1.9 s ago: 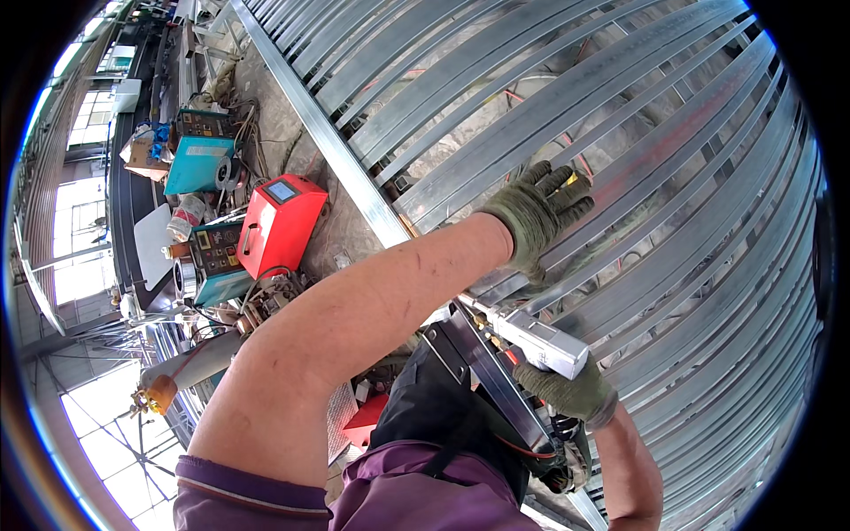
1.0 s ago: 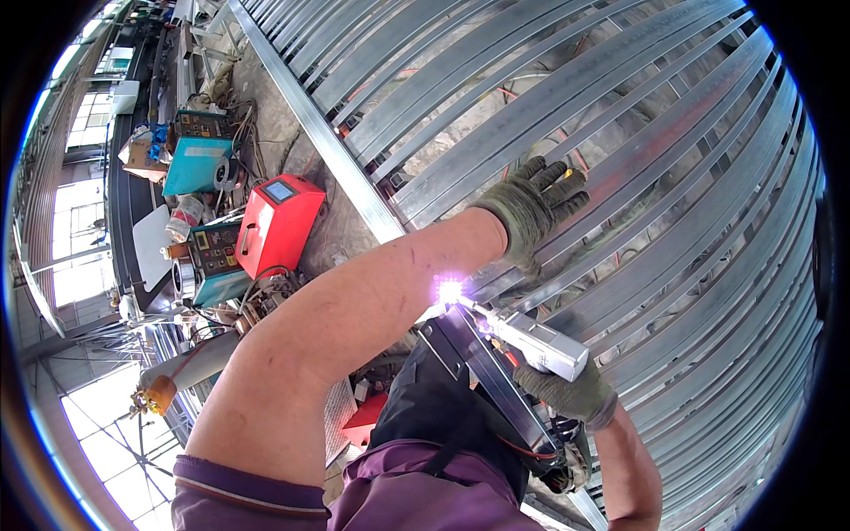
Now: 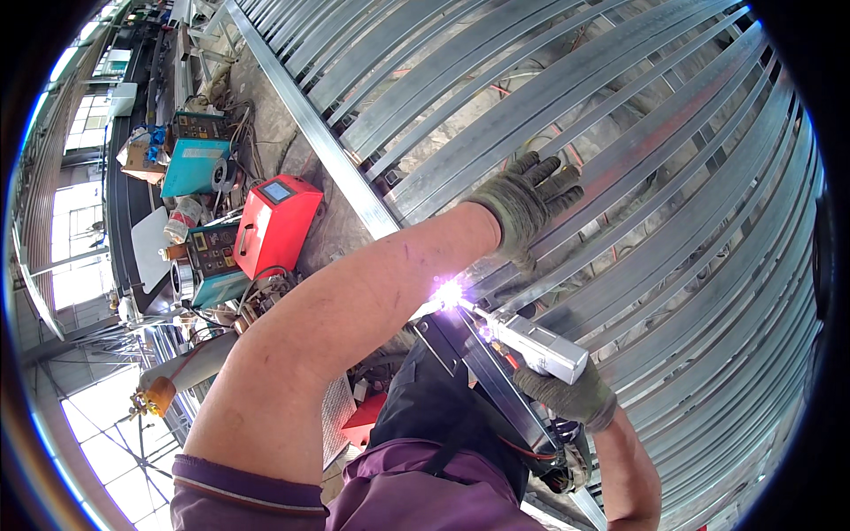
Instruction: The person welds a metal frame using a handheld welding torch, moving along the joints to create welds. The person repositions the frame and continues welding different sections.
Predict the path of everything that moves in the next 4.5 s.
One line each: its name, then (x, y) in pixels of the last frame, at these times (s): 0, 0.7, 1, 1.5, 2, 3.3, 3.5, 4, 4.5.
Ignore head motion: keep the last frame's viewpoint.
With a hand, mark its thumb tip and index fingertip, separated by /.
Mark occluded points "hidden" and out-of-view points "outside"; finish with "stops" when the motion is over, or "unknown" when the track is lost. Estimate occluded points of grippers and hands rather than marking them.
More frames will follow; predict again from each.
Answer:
silver handheld welding torch: (535, 345) (537, 350) (537, 354) (539, 359) (539, 361) (521, 334) stops
right hand: (517, 380)/(519, 353) (519, 386)/(521, 358) (520, 389)/(523, 363) (522, 396)/(526, 362) (522, 400)/(526, 368) (498, 369)/(503, 350) stops

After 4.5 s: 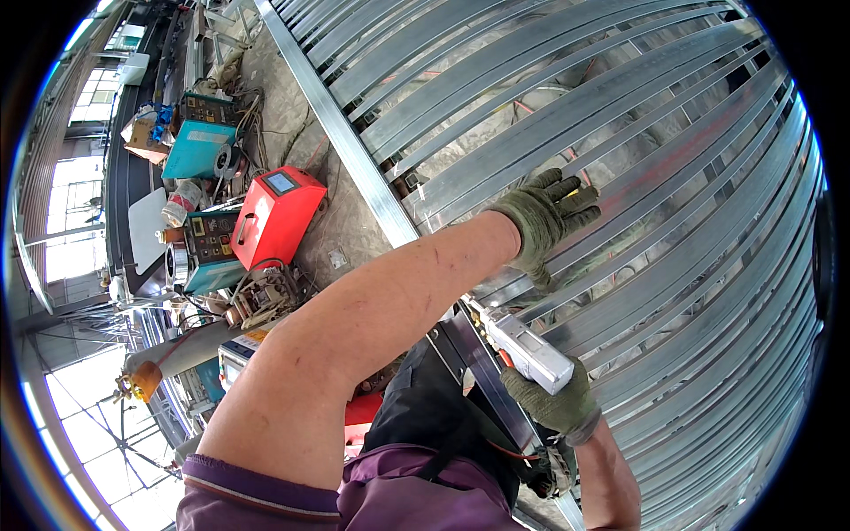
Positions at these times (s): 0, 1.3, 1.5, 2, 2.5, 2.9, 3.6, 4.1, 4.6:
silver handheld welding torch: (527, 350) (530, 357) (530, 358) (532, 362) (534, 365) (536, 368) (538, 374) (540, 377) (543, 380)
right hand: (505, 380)/(513, 358) (510, 389)/(517, 366) (510, 391)/(516, 366) (512, 392)/(518, 371) (513, 396)/(519, 374) (514, 398)/(520, 377) (516, 403)/(524, 381) (518, 407)/(525, 385) (520, 410)/(526, 389)

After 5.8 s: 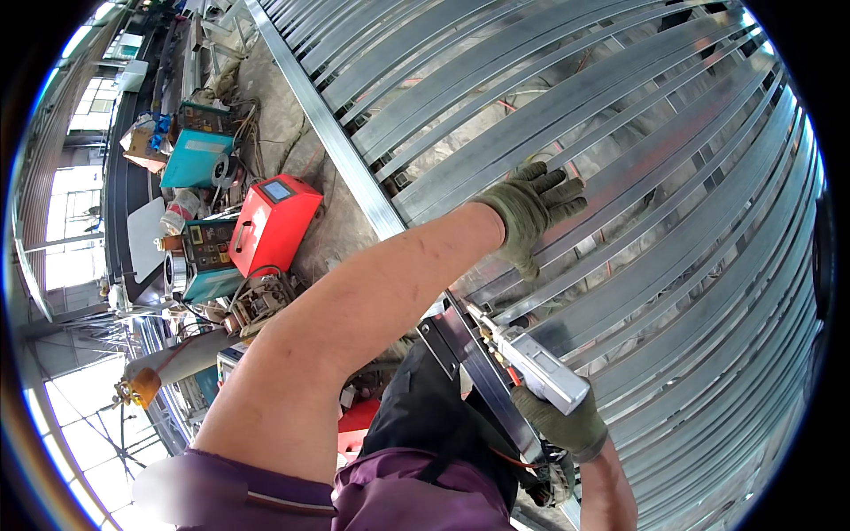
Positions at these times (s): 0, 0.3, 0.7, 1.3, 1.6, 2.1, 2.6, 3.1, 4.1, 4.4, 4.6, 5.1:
silver handheld welding torch: (541, 369) (531, 350) (523, 343) (517, 346) (517, 347) (517, 350) (518, 353) (521, 358) (524, 366) (525, 369) stops
right hand: (516, 399)/(522, 377) (504, 383)/(508, 351) (498, 374)/(502, 358) (496, 376)/(502, 361) (496, 378)/(502, 359) (495, 379)/(501, 363) (496, 383)/(504, 364) (501, 388)/(508, 365) (503, 394)/(510, 370) (505, 397)/(511, 375) stops

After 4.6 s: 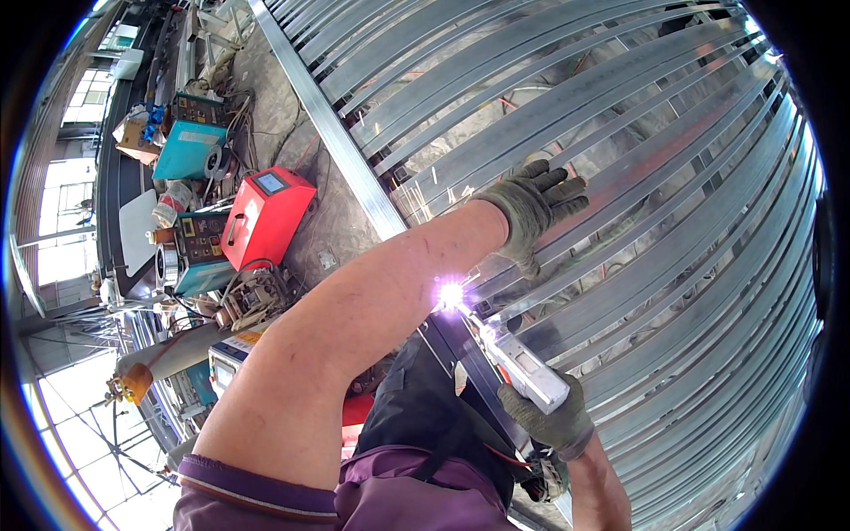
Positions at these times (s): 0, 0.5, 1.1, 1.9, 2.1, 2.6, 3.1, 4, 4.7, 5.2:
silver handheld welding torch: (525, 368) (527, 372) (530, 379) (537, 393) (552, 388) (541, 357) (534, 344) (525, 343) stops
right hand: (504, 398)/(511, 376) (506, 399)/(512, 376) (508, 405)/(514, 384) (514, 421)/(521, 399) (523, 418)/(532, 389) (514, 390)/(518, 367) (508, 378)/(509, 353) (500, 378)/(505, 353) stops

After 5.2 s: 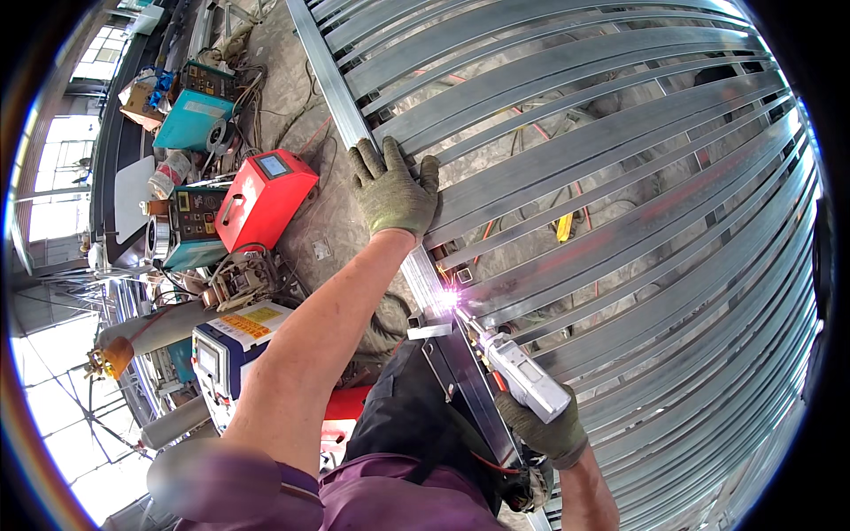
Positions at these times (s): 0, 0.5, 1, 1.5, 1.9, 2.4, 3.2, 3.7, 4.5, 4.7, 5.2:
silver handheld welding torch: (525, 376) (526, 379) (527, 381) (528, 384) (529, 386) (529, 390) (531, 394) (531, 397) (533, 402) stops
right hand: (497, 406)/(505, 382) (497, 407)/(506, 384) (499, 409)/(507, 386) (500, 412)/(508, 388) (501, 415)/(509, 390) (500, 417)/(508, 395) (503, 422)/(511, 398) (504, 424)/(511, 400) (504, 429)/(512, 406) stops

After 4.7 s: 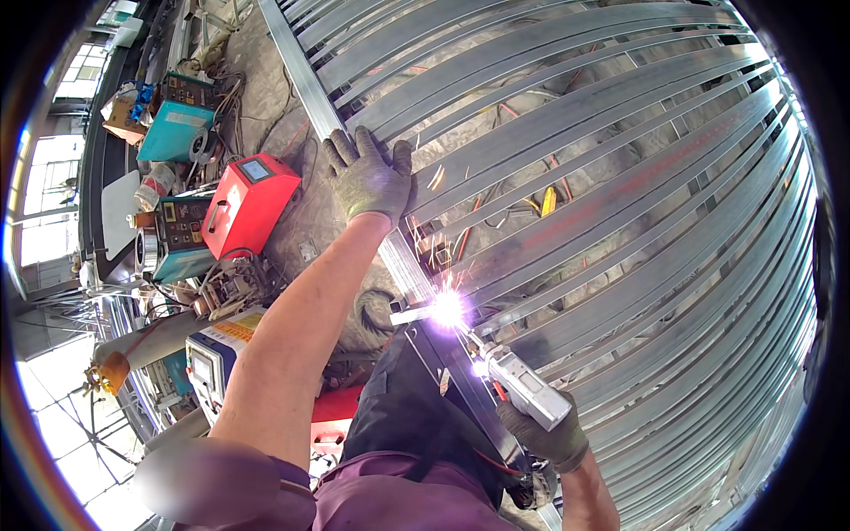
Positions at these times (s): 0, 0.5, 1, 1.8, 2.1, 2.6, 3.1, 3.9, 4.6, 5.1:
right hand: (499, 416)/(506, 390) (500, 419)/(506, 395) (499, 420)/(506, 400) (502, 428)/(508, 406) (498, 423)/(504, 403) (495, 422)/(503, 403) (496, 424)/(503, 401) (507, 425)/(514, 406) (499, 425)/(506, 403) (495, 422)/(501, 402)

